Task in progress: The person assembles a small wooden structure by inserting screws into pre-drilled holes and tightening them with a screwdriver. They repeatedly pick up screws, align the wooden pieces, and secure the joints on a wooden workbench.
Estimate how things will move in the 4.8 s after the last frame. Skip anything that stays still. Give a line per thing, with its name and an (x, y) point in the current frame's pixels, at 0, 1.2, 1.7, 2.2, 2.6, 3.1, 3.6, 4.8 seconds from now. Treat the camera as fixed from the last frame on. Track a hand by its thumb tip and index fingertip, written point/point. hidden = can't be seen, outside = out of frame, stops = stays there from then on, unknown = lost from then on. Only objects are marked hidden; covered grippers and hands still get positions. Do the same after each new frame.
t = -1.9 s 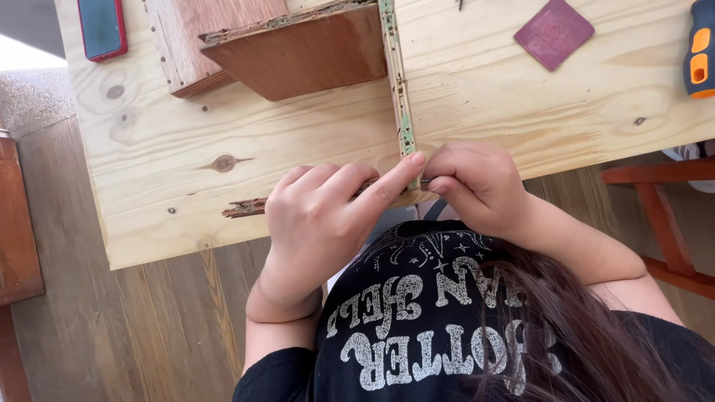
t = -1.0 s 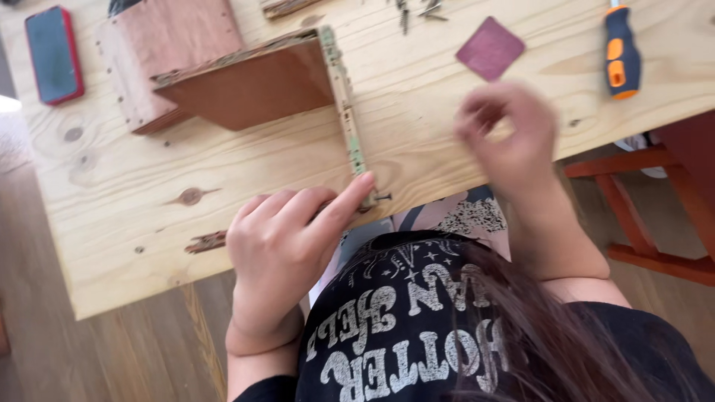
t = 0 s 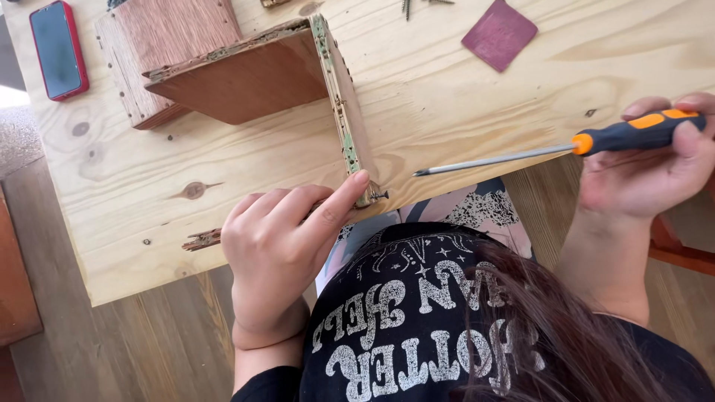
orange and dark blue screwdriver: (583, 143) (541, 148) (557, 158) (574, 159) (579, 157) (595, 160) hidden (582, 159)
left hand: (343, 185)/(364, 177) (337, 182)/(363, 173) (331, 181)/(364, 173) (325, 184)/(365, 172) (324, 188)/(368, 174) (324, 188)/(368, 174) (328, 187)/(368, 173) (329, 191)/(372, 176)
right hand: (685, 130)/(688, 112) (637, 117)/(624, 103) (682, 129)/(637, 131) (700, 126)/(647, 126) (699, 141)/(628, 145) outside/(662, 130) unknown

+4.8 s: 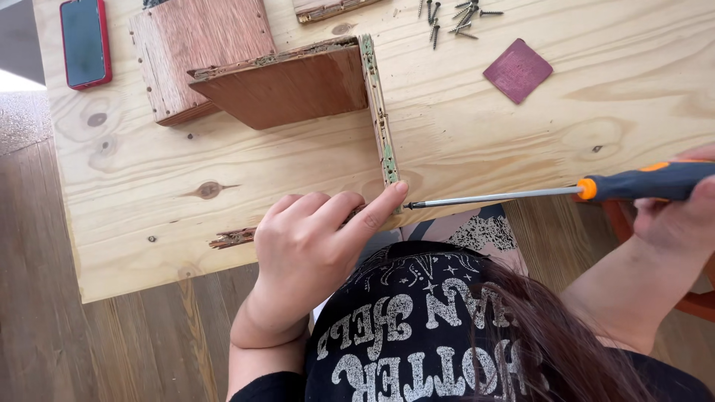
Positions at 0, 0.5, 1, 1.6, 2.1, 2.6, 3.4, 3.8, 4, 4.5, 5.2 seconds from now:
orange and dark blue screwdriver: (587, 189) (583, 185) (587, 182) (588, 183) (583, 186) (593, 186) (581, 184) (576, 184) (582, 184) (575, 180) (651, 53)
right hand: (714, 180)/(677, 158) (708, 159)/(664, 163) (707, 172)/(655, 160) (711, 186)/(675, 160) (698, 187)/(679, 163) outside/(672, 148) (700, 183)/(651, 166) (700, 169)/(666, 152) (697, 193)/(650, 159) (682, 178)/(672, 143) (652, 117)/(687, 91)

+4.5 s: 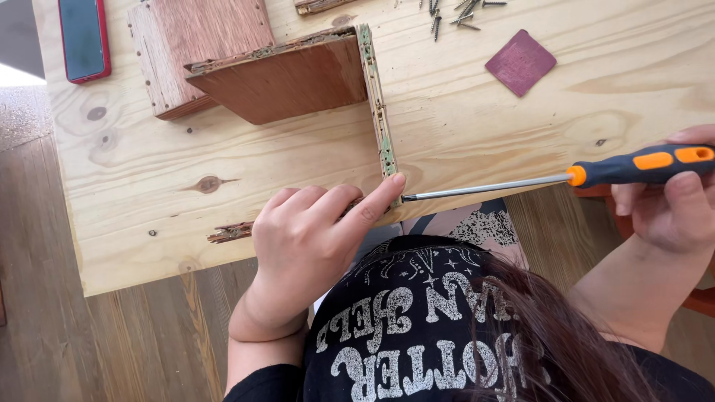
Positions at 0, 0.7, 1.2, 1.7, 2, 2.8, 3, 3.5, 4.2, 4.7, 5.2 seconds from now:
orange and dark blue screwdriver: (577, 175) (657, 45) (697, 79) (697, 79) (697, 79) (697, 79) (697, 79) (697, 79) (697, 79) (683, 79) (677, 123)
dark metal screw: (402, 199) hidden hidden hidden hidden (414, 179) (414, 179) hidden hidden hidden hidden
dark metal screw: (494, 3) (494, 3) (494, 3) (467, 65) (452, 101) (417, 184) (415, 183) (421, 178) (421, 180) stops
left hand: (357, 189)/(399, 176) (362, 185)/(398, 173) (371, 189)/(398, 175) (368, 181)/(400, 171) (376, 174)/(402, 167) (387, 165)/(404, 161) (381, 162)/(404, 162) (384, 159)/(409, 157) (392, 165)/(409, 159) (386, 168)/(409, 164) (370, 171)/(405, 166)
right hand: (686, 174)/(676, 138) (656, 111)/(693, 85) (528, 8)/outside (485, 31)/(509, 39) (463, 126)/(456, 113) (410, 195)/(412, 187) (409, 197)/(414, 186) (413, 186)/(415, 182) (406, 197)/(412, 183) (663, 88)/(708, 75) outside

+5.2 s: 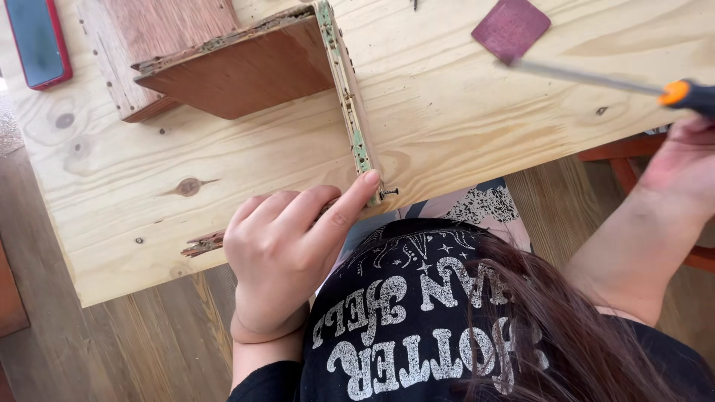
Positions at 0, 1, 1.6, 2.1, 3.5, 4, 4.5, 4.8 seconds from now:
orange and dark blue screwdriver: (675, 94) (541, 161) (534, 165) (530, 173) (534, 175) (529, 171) stops
left hand: (336, 185)/(373, 176) (343, 183)/(368, 177) (344, 178)/(367, 176) (348, 175)/(366, 174) (354, 176)/(368, 172) (352, 177)/(368, 172) stops
right hand: outside (635, 127)/(645, 134) (619, 160)/(628, 135) (618, 159)/(605, 151) (646, 150)/(610, 158) (622, 170)/(611, 139) (623, 160)/(635, 148) (621, 168)/(630, 138)

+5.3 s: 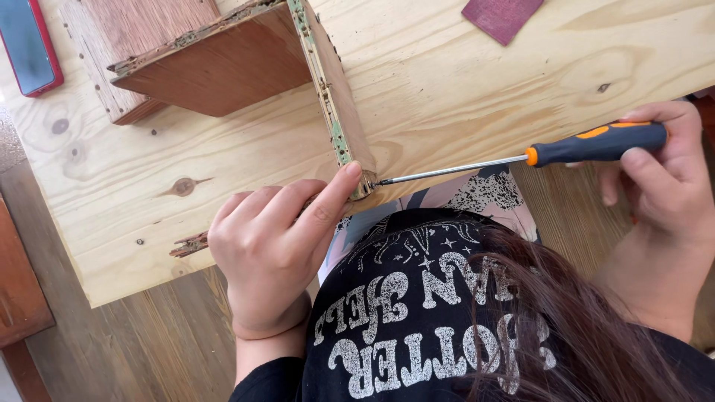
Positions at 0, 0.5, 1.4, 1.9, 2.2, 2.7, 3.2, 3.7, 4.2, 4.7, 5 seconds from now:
orange and dark blue screwdriver: (532, 156) (528, 152) (524, 161) (522, 161) (523, 157) (523, 159) (521, 160) (521, 163) (523, 159) (596, 105) outside
right hand: (629, 151)/(637, 123) (616, 131)/(617, 117) (648, 146)/(632, 129) (646, 114)/(610, 136) (630, 147)/(622, 117) (626, 152)/(620, 124) (615, 160)/(624, 123) (625, 168)/(623, 132) (633, 152)/(628, 121) outside (683, 50)/outside

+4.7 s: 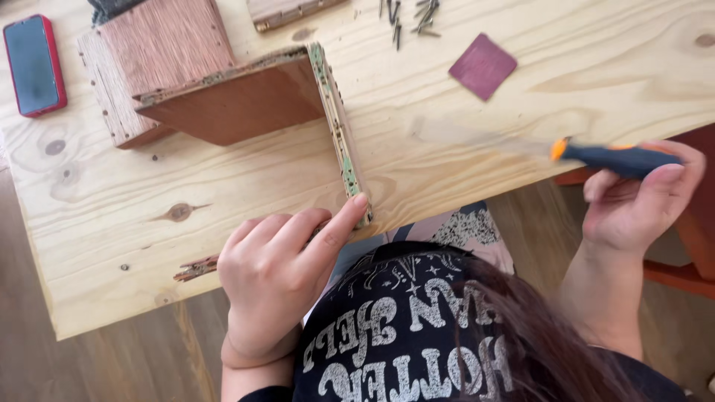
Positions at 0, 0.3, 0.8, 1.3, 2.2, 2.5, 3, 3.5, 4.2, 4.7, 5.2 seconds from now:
orange and dark blue screwdriver: (561, 150) (617, 44) (584, 58) (584, 58) hidden hidden hidden hidden hidden hidden (594, 162)
dark metal screw: (429, 33) (429, 33) (429, 33) (423, 98) (413, 200) (415, 196) (410, 196) (402, 199) (401, 201) stops
left hand: (332, 211)/(362, 200) (333, 215)/(363, 204) (337, 220)/(363, 205) (342, 209)/(368, 196) (369, 213)/(367, 191) (363, 213)/(360, 193) (365, 212)/(361, 192) (372, 210)/(371, 190) (369, 209)/(369, 191) (362, 214)/(368, 195) (363, 219)/(364, 201)
right hand: (677, 168)/(655, 153) (625, 111)/(656, 88) (444, 41)/(447, 27) (428, 64)/(425, 66) (400, 202)/(410, 203) (398, 201)/(408, 203) (394, 199)/(401, 200) (390, 207)/(399, 200) (387, 206)/(399, 201) unknown

